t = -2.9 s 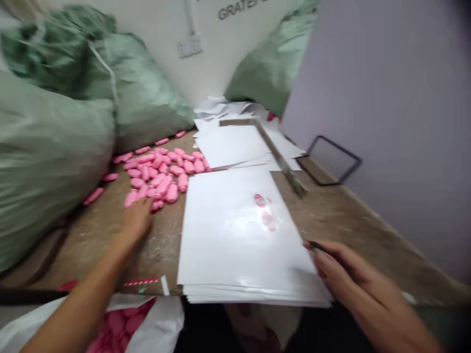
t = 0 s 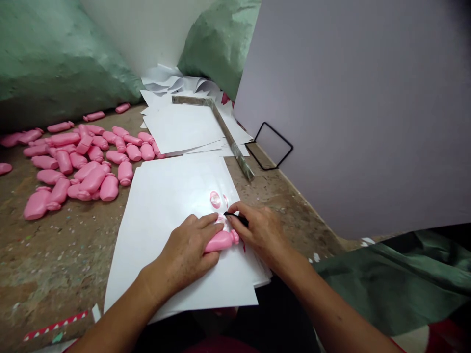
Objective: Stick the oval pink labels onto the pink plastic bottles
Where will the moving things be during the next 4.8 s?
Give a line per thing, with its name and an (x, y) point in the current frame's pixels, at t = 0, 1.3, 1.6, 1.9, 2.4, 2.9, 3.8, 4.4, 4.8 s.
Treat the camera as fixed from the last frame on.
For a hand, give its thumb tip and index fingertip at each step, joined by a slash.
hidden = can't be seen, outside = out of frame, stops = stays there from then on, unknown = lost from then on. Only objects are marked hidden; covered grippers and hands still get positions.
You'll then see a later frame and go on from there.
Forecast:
black craft knife: (237, 218) (267, 264) (262, 279) (262, 278) (260, 275) (269, 268) (241, 209) (230, 196) (228, 195)
pink plastic bottle: (221, 241) (212, 260) (222, 282) (225, 284) (227, 283) (229, 283) hidden hidden hidden
oval pink label: (220, 220) (246, 287) (238, 304) (234, 300) (234, 297) (231, 292) hidden hidden hidden
left hand: (208, 248)/(224, 226) (228, 264)/(222, 240) (203, 249)/(228, 247) (202, 250)/(231, 247) (209, 253)/(232, 247) (243, 287)/(234, 251) (92, 292)/(98, 248) (218, 234)/(222, 207) (217, 236)/(222, 205)
right hand: (231, 215)/(227, 216) (242, 270)/(244, 269) (242, 285)/(244, 273) (241, 282)/(245, 271) (241, 278)/(244, 270) (250, 269)/(251, 277) (238, 211)/(233, 214) (226, 194)/(222, 195) (225, 194)/(221, 196)

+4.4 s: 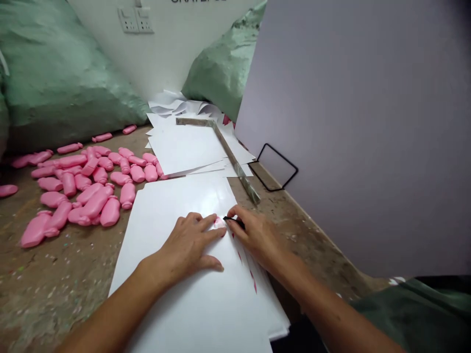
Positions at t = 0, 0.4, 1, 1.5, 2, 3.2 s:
black craft knife: (235, 222) (233, 221) (237, 221) (231, 243) (231, 243) (235, 242)
left hand: (224, 267)/(227, 234) (223, 269)/(227, 231) (218, 270)/(219, 236) (214, 280)/(223, 249) stops
right hand: (231, 219)/(227, 221) (230, 219)/(226, 222) (233, 222)/(228, 219) (234, 239)/(227, 241) stops

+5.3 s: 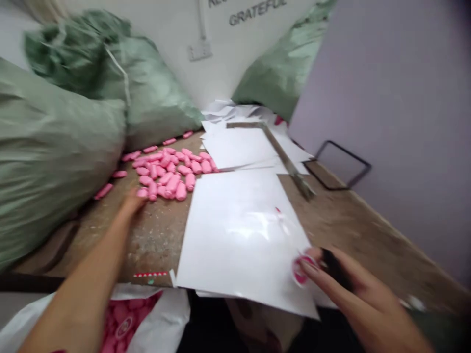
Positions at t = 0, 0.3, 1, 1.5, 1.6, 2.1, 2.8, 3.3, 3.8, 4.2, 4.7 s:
black craft knife: (333, 268) (332, 273) (335, 294) (328, 291) (327, 289) (324, 285) (341, 282) (326, 275) (289, 309) (277, 314) (280, 317)
pink plastic bottle: hidden (157, 203) (286, 287) (287, 283) (287, 283) (288, 283) (286, 283) (282, 289) (257, 289) (256, 284) (262, 281)
oval pink label: (302, 270) (306, 277) (296, 301) (289, 294) (289, 293) (288, 293) (282, 289) (274, 288) (254, 285) (253, 280) (260, 277)
right hand: (298, 260)/(299, 264) (301, 267)/(304, 270) (301, 287)/(301, 262) (294, 282)/(299, 260) (294, 281)/(300, 260) (291, 280)/(298, 261) (302, 274)/(295, 264) (298, 275)/(290, 263) (294, 315)/(267, 296) (286, 318)/(275, 313) (286, 317)/(275, 309)

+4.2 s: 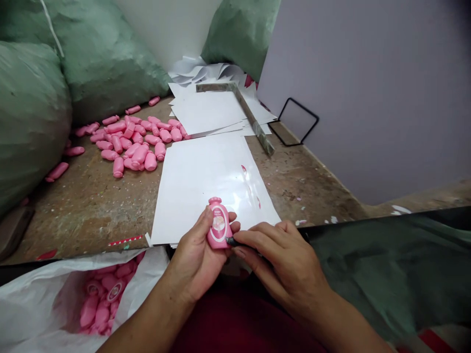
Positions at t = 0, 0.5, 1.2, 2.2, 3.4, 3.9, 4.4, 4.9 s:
black craft knife: (234, 242) (236, 244) (252, 234) (255, 237) (262, 212) (264, 218) (261, 219) (268, 216)
pink plastic bottle: (218, 225) (222, 222) (224, 220) (226, 223) (235, 210) (238, 218) (231, 216) (231, 217)
oval pink label: (219, 225) (224, 222) (226, 219) (233, 219) (246, 226) (243, 222) (241, 221) (245, 218)
left hand: (209, 207)/(220, 204) (211, 203)/(225, 203) (217, 201)/(227, 198) (225, 203)/(231, 196) (234, 209)/(234, 190) (234, 201)/(237, 195) (223, 200)/(229, 189) (222, 199)/(231, 191)
right hand: (240, 243)/(232, 242) (240, 242)/(233, 240) (245, 238)/(228, 232) (256, 226)/(239, 231) (240, 216)/(237, 219) (242, 216)/(248, 229) (239, 216)/(248, 231) (243, 213)/(248, 226)

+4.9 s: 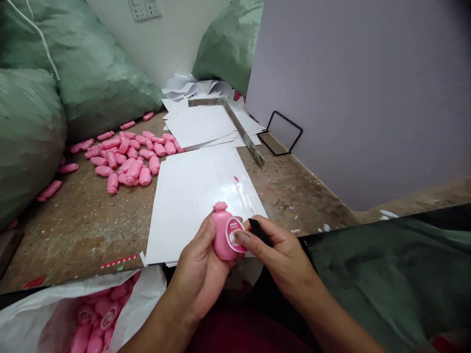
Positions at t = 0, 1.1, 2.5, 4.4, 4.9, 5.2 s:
black craft knife: (258, 231) (254, 229) (250, 239) (257, 239) outside (233, 119)
oval pink label: (236, 234) (234, 234) (224, 229) hidden hidden hidden
white label backing sheet: (201, 200) (201, 200) (201, 200) (192, 205) (160, 26) (186, 128)
left hand: (214, 215)/(223, 206) (220, 215)/(226, 208) (238, 237)/(223, 206) (132, 245)/(131, 223) unknown
right hand: (234, 230)/(240, 242) (232, 228)/(230, 235) (240, 233)/(239, 224) (256, 234)/(246, 236) outside (223, 117)/(227, 115)

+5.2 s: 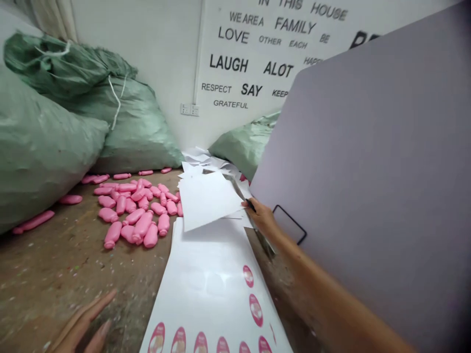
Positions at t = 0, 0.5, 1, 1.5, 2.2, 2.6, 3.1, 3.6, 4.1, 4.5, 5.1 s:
black craft knife: (251, 205) (256, 208) outside outside outside (280, 352) (273, 349) (266, 347) (269, 348) (265, 345) (270, 352)
pink plastic bottle: (142, 227) (144, 225) (175, 262) (227, 325) (224, 305) (235, 335) (227, 314) (226, 309) stops
white label backing sheet: (210, 199) (223, 195) (232, 207) stops
right hand: (243, 201)/(245, 199) (247, 206)/(245, 204) outside (261, 350)/outside (267, 349)/(259, 351) (273, 344)/(260, 337) (265, 341)/(258, 342) (261, 338)/(257, 347) (262, 338)/(258, 346) (258, 335)/(254, 343) (263, 342)/(259, 349)

